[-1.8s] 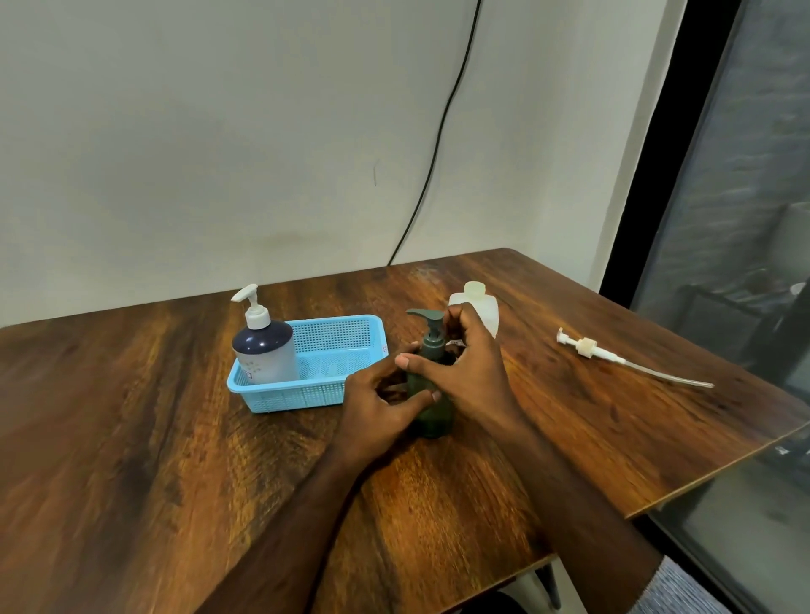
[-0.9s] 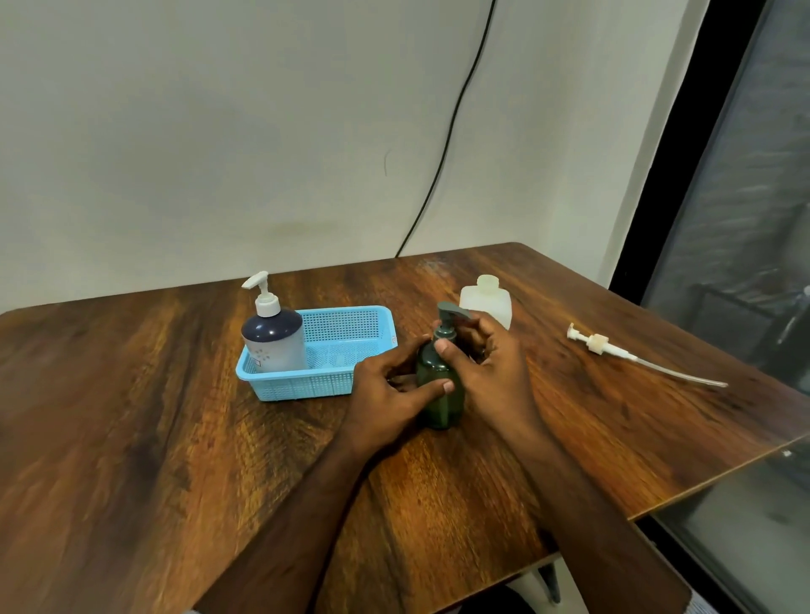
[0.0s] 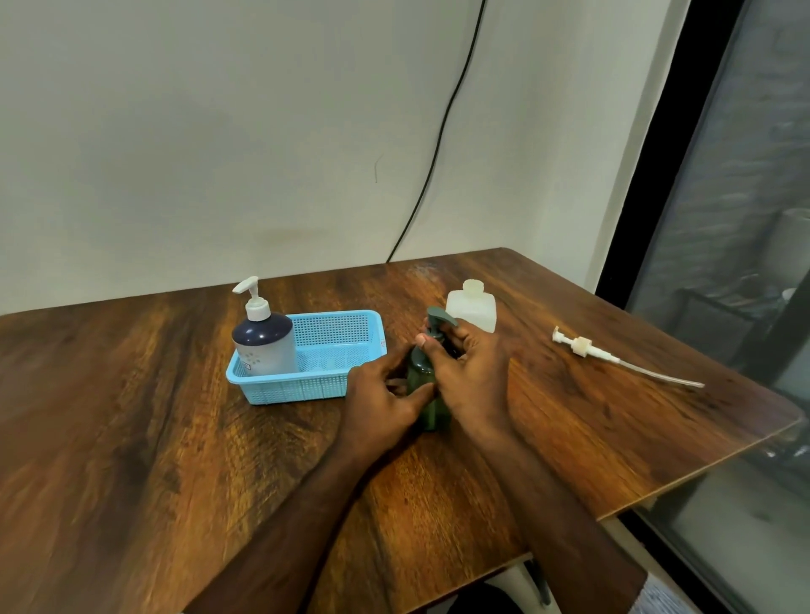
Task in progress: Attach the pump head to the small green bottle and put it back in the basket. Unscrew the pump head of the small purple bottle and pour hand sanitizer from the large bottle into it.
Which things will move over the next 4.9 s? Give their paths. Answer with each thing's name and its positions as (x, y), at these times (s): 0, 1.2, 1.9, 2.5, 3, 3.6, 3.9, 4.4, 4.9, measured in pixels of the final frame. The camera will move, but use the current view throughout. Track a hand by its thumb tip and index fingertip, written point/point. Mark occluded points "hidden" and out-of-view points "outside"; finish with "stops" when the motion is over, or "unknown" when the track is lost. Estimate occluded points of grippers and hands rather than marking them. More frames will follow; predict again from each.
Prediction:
small green pump bottle: (428, 382) (425, 381) (348, 310) (348, 328) stops
small purple bottle: (265, 346) (265, 346) (265, 346) (265, 346) (258, 343) (372, 347) (420, 400) (406, 405) (389, 399)
white pump head with short clear tube: (257, 306) (257, 306) (257, 306) (257, 306) (257, 306) (383, 287) (422, 340) (408, 350) (396, 340)
left hand: (438, 384)/(422, 332) (389, 396)/(382, 380) (265, 354)/(260, 371) (236, 360)/(239, 374) (215, 360)/(221, 375) (311, 336)/(314, 337) (408, 390)/(395, 327) (423, 417)/(395, 347) (411, 399)/(388, 337)
right hand: (423, 332)/(433, 318) (403, 389)/(425, 322) (319, 318)/(344, 281) (338, 330)/(364, 304) (236, 362)/(263, 312) (347, 347)/(385, 294) (400, 395)/(427, 334) (395, 366)/(411, 337) (381, 341)/(392, 327)

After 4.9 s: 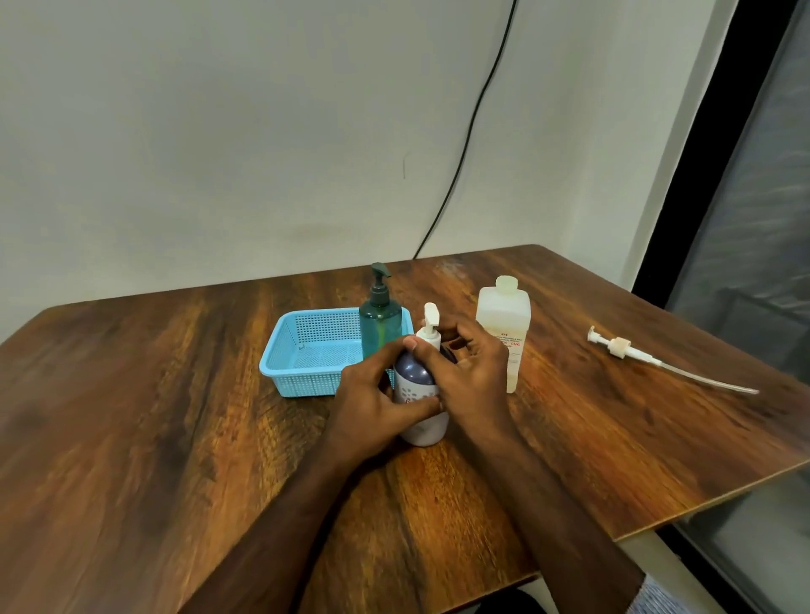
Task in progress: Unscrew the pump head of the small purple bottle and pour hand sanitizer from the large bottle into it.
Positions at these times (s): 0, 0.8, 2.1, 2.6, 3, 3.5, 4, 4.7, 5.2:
small purple bottle: (420, 395) (421, 389) (425, 389) (433, 388) (432, 393) (430, 388) (424, 387) (402, 381) (382, 387)
white pump head with short clear tube: (429, 335) (424, 336) (431, 330) (469, 278) (547, 278) (566, 389) stops
large translucent sanitizer bottle: (505, 333) (505, 333) (505, 333) (505, 333) (505, 333) (505, 333) (525, 333) (498, 332) (489, 341)
left hand: (443, 396)/(419, 332) (434, 397)/(415, 336) (439, 398)/(419, 337) (446, 398)/(426, 337) (452, 408)/(424, 341) (458, 409)/(418, 345) (450, 396)/(414, 341) (425, 399)/(402, 336) (399, 412)/(381, 343)
right hand: (413, 337)/(424, 322) (430, 335)/(427, 318) (424, 334)/(455, 317) (470, 277)/(499, 268) (533, 284)/(554, 267) (551, 391)/(555, 368) (486, 350)/(529, 298) (462, 372)/(486, 313) (455, 385)/(464, 318)

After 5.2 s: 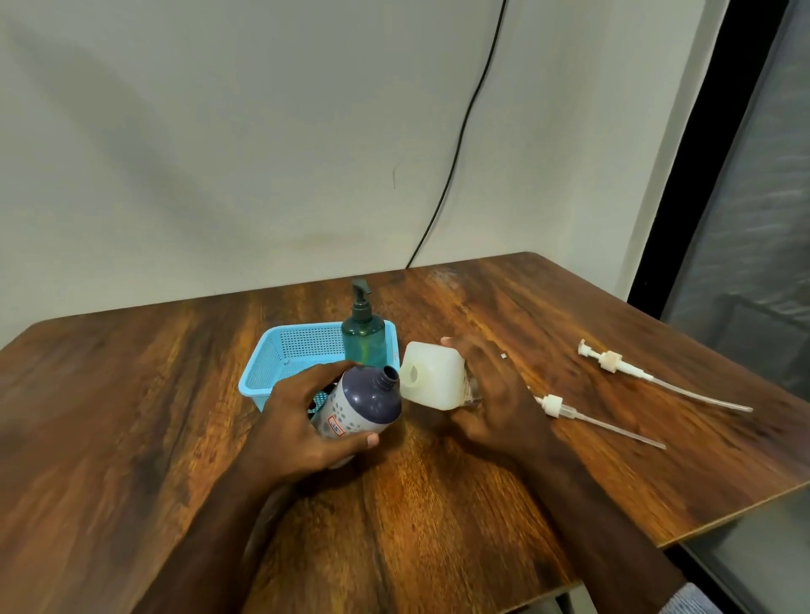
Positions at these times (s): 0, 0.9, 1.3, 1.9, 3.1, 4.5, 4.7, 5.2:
small purple bottle: (357, 410) (333, 431) (332, 436) (333, 436) (331, 441) (323, 445) stops
large translucent sanitizer bottle: (443, 377) (416, 393) (415, 388) (424, 374) (434, 370) stops
left hand: (374, 437)/(359, 364) (350, 457)/(342, 387) (350, 457)/(343, 387) (349, 458)/(347, 388) (350, 454)/(349, 386) (342, 457)/(352, 391) stops
right hand: (435, 406)/(444, 338) (424, 419)/(426, 348) (421, 414)/(428, 344) (418, 412)/(427, 343) (425, 401)/(432, 341) stops

